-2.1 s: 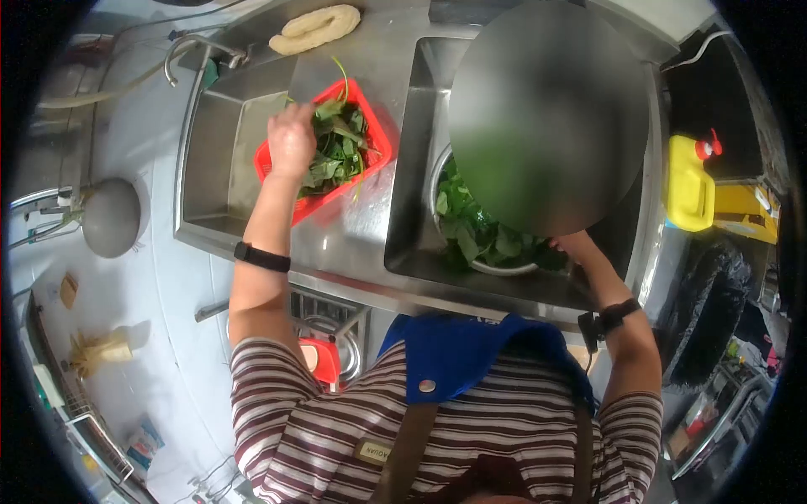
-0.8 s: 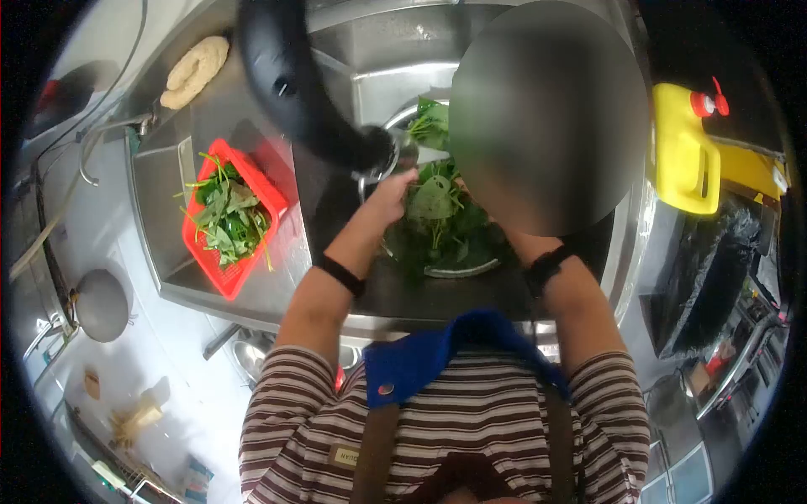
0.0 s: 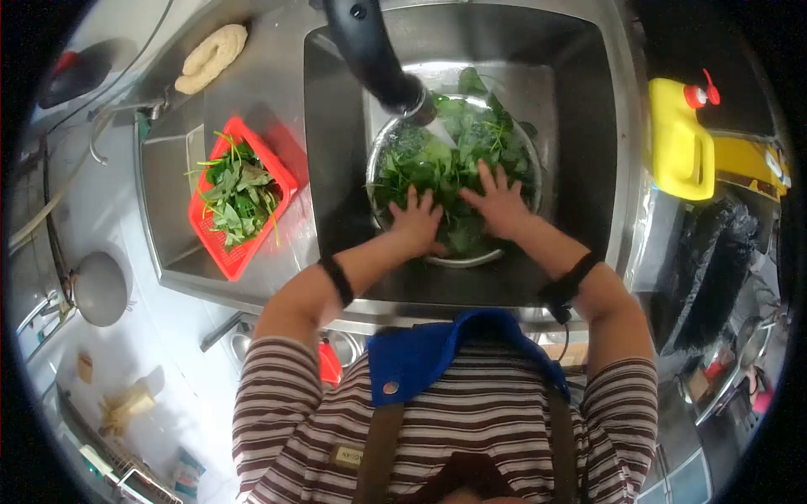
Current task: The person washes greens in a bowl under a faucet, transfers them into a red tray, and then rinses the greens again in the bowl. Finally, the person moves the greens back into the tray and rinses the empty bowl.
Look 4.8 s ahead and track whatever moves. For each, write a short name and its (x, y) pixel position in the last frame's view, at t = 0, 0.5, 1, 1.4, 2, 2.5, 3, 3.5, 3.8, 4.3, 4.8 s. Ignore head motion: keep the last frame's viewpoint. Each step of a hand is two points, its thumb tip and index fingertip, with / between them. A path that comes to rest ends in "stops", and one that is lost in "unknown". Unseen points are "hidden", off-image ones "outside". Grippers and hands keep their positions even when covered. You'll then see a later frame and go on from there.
leafy greens: (454, 170) (454, 179) (454, 188) (453, 186) (460, 183) (456, 178) (453, 178) (457, 177) (460, 184) (454, 187) (395, 230)
left hand: (440, 246)/(437, 206) (428, 206)/(426, 194) (423, 210)/(418, 189) (432, 155)/(440, 159) (416, 158)/(411, 136) (435, 209)/(438, 193) (408, 142)/(407, 139) (445, 156)/(446, 144) (425, 242)/(451, 182) (442, 179)/(438, 172) (401, 207)/(408, 188)
right hand: (491, 219)/(469, 189) (487, 180)/(480, 171) (490, 193)/(490, 174) (463, 151)/(459, 157) (477, 169)/(475, 154) (477, 203)/(467, 189) (486, 165)/(490, 141) (470, 163)/(467, 149) (495, 223)/(462, 192) (467, 173)/(466, 159) (433, 208)/(424, 182)

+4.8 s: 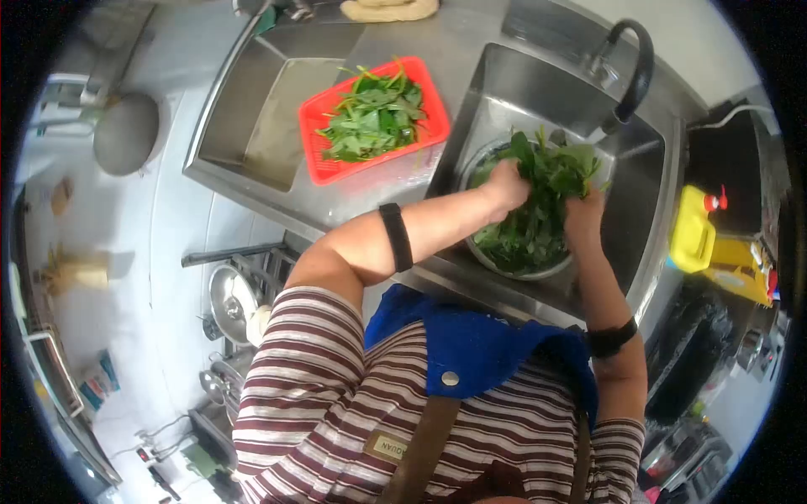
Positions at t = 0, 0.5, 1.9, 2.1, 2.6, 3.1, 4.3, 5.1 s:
leafy greens: (542, 192) (364, 62) (401, 99) (406, 102) (389, 95) (390, 91) (387, 112) (375, 113)
red plastic tray: (373, 120) (373, 120) (373, 120) (373, 120) (373, 120) (373, 120) (393, 121) (362, 111)
left hand: (532, 186)/(541, 176) (349, 73)/(352, 64) (379, 99)/(362, 67) (387, 104)/(369, 68) (352, 96)/(338, 59) (393, 101)/(369, 40) (388, 118)/(387, 87) (380, 141)/(365, 84)
right hand: (566, 191)/(565, 173) (384, 74)/(378, 47) (384, 76)/(386, 64) (385, 84)/(385, 76) (425, 80)/(423, 56) (407, 125)/(394, 93) (456, 76)/(459, 74) (405, 126)/(405, 119)

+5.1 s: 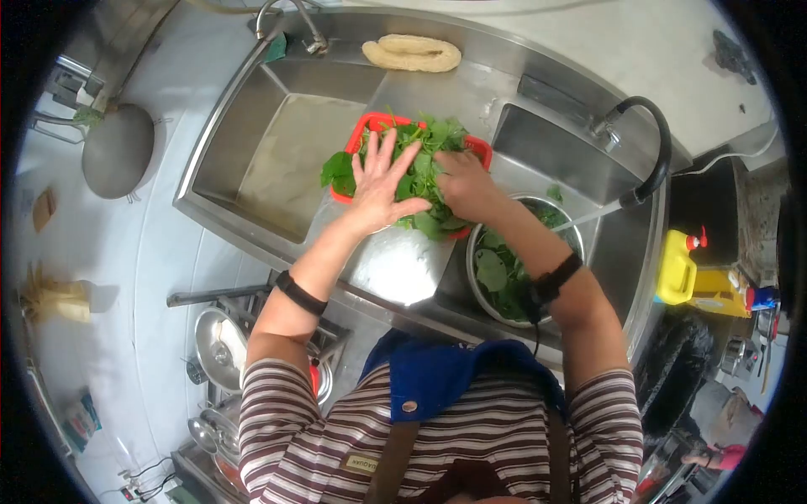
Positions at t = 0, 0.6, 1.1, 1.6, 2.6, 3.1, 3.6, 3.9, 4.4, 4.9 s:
leafy greens: (414, 174) (413, 175) (415, 172) (415, 172) (522, 259) (526, 259) (516, 262) (525, 265) (519, 275) (564, 258)
left hand: (427, 207)/(417, 146) (429, 193)/(415, 140) (355, 176)/(352, 170) (443, 172)/(454, 159) (540, 233)/(525, 215) (543, 234)/(540, 236) (503, 309)/(505, 292) (530, 264)/(530, 246) (550, 238)/(530, 250) (573, 250)/(568, 245)
right hand: (446, 191)/(445, 184) (452, 160)/(451, 149) (517, 240)/(515, 231) (564, 298)/(562, 294) (547, 234)/(557, 220) (547, 252)/(545, 242) (537, 292)/(530, 285) (549, 263)/(543, 248) (531, 258)/(526, 264) (574, 256)/(565, 249)

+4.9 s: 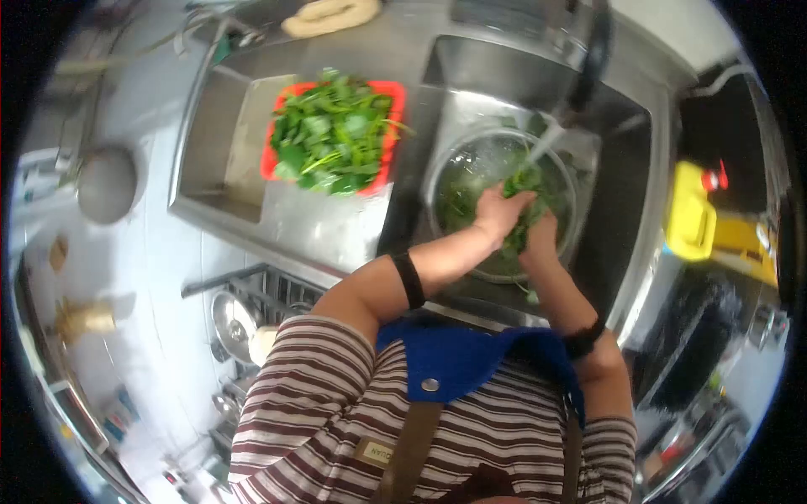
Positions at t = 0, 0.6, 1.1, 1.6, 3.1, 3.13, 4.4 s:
leafy greens: (523, 204) (320, 130) (332, 139) (337, 141) (329, 132) stops
left hand: (531, 193)/(527, 187) (305, 108)/(288, 92) (310, 117)/(296, 93) (324, 102)/(306, 89) (535, 214)/(524, 193) (530, 219)/(521, 199) (536, 192)/(534, 189)
right hand: (535, 201)/(525, 192) (310, 108)/(319, 97) (333, 131)/(321, 106) (330, 132)/(330, 109) (560, 140)/(553, 119) (558, 141)/(548, 120) (571, 127)/(568, 128)

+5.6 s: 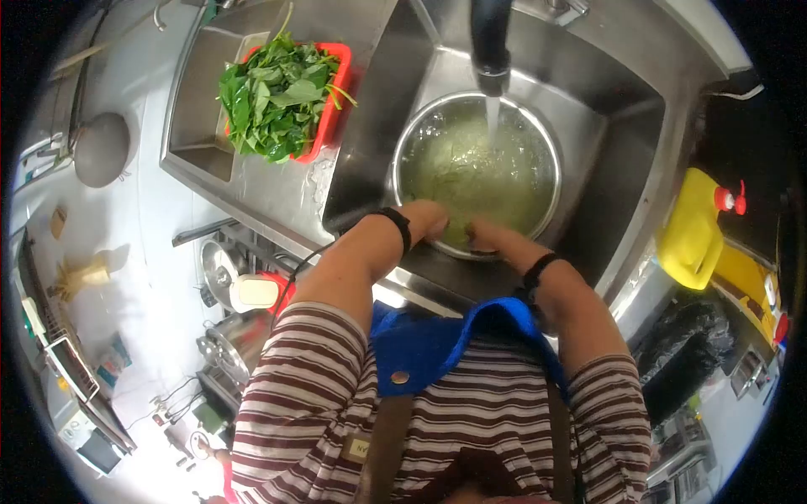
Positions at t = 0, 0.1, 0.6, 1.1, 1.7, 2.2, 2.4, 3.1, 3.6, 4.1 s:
round steel bowl: (477, 174) (477, 174) (477, 174) (477, 174) (477, 174) (482, 177) (481, 177) (540, 193) (523, 158) (453, 115)
left hand: (430, 232)/(432, 230) (441, 230)/(447, 226) (219, 92)/(226, 66) (284, 102)/(281, 77) (286, 97)/(287, 71) (284, 96)/(285, 72) (288, 99)/(286, 72) (286, 100)/(281, 73) stops
right hand: (473, 244)/(471, 237) (484, 235)/(485, 226) (248, 98)/(249, 77) (292, 97)/(313, 90) (418, 213)/(427, 212) (549, 207)/(557, 214) (535, 217)/(540, 220) (562, 204)/(566, 205) (528, 189)/(548, 191) (486, 121)/(489, 123)

